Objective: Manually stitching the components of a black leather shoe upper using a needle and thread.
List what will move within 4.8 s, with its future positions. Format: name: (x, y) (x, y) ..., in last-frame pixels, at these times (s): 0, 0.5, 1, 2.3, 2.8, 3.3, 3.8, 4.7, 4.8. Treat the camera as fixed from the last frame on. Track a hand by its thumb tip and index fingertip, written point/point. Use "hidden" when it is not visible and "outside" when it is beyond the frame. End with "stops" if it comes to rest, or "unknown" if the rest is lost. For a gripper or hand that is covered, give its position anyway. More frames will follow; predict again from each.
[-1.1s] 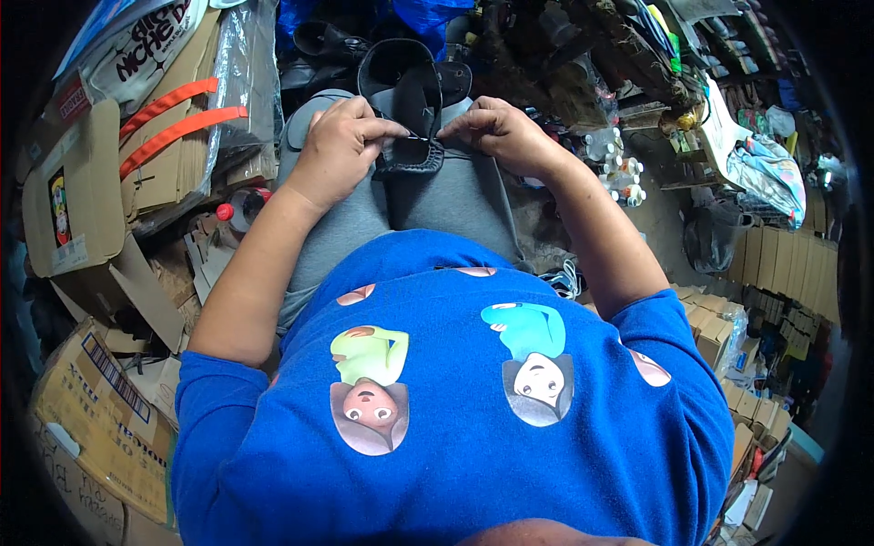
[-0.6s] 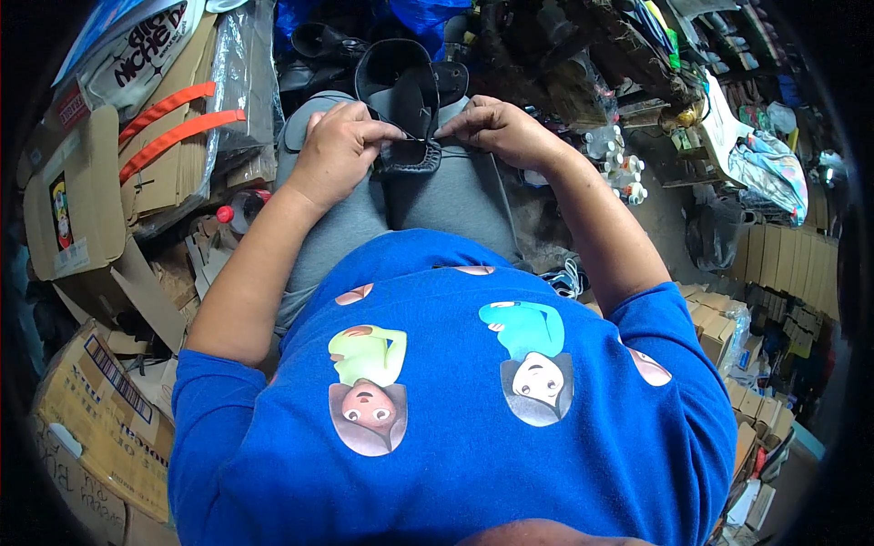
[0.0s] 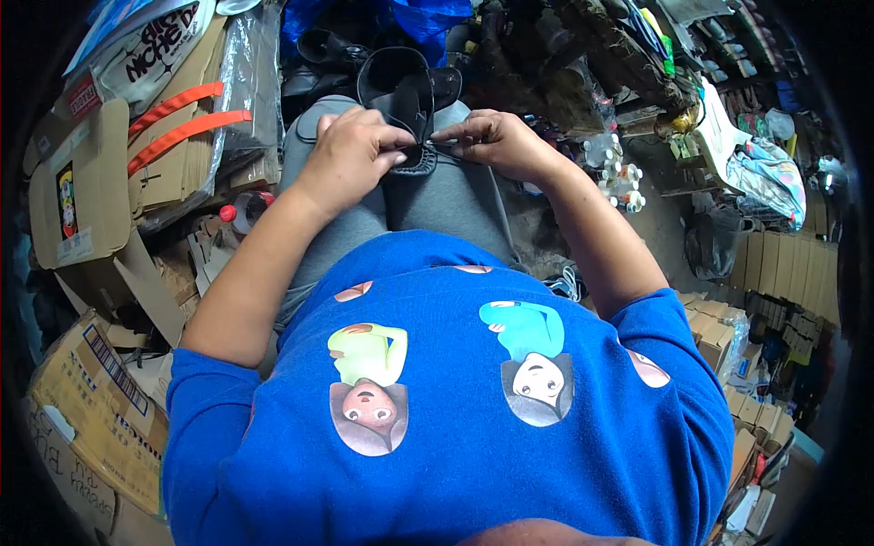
black thread with needles: (425, 143) (425, 145) (424, 144) (433, 138) (446, 134) (433, 142) (460, 148) (432, 140) (431, 139)
left hand: (396, 157)/(404, 146) (413, 153)/(407, 143) (393, 152)/(390, 144) (401, 143)/(402, 138) (311, 164)/(317, 156) (336, 137)/(344, 139) (335, 136)/(340, 105) (406, 146)/(423, 137) (404, 148)/(420, 138)
right hand: (458, 154)/(438, 139) (435, 144)/(435, 140) (449, 140)/(457, 132) (467, 131)/(467, 124) (524, 131)/(524, 128) (470, 147)/(483, 149) (511, 147)/(505, 137) (455, 148)/(437, 137) (455, 146)/(437, 139)

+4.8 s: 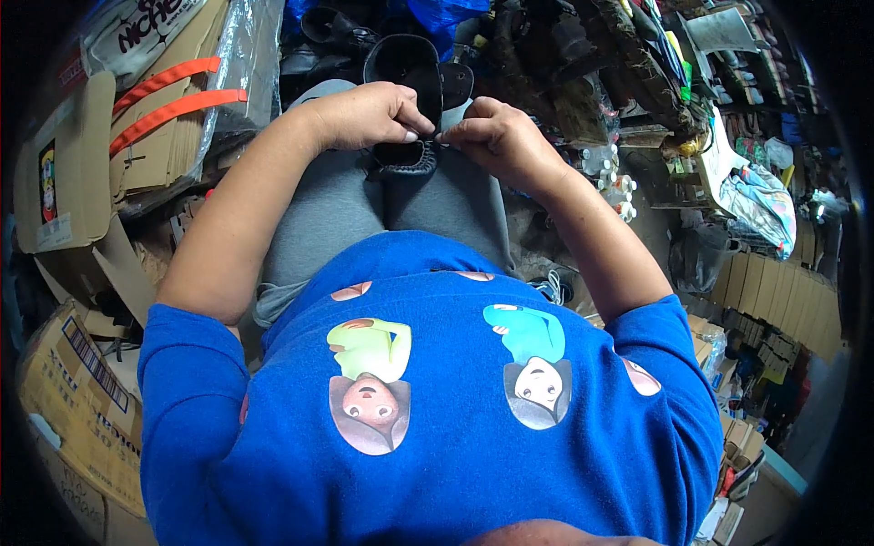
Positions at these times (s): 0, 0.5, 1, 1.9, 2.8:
black thread with needles: (438, 138) (423, 132) (419, 140) (421, 133) (447, 145)
left hand: (410, 144)/(427, 135) (405, 128)/(417, 112) (342, 192)/(346, 167) (248, 65)/(257, 96) (448, 133)/(435, 113)
right hand: (463, 147)/(445, 139) (458, 139)/(450, 140) (522, 114)/(505, 124) (546, 135)/(516, 142) (444, 163)/(459, 155)

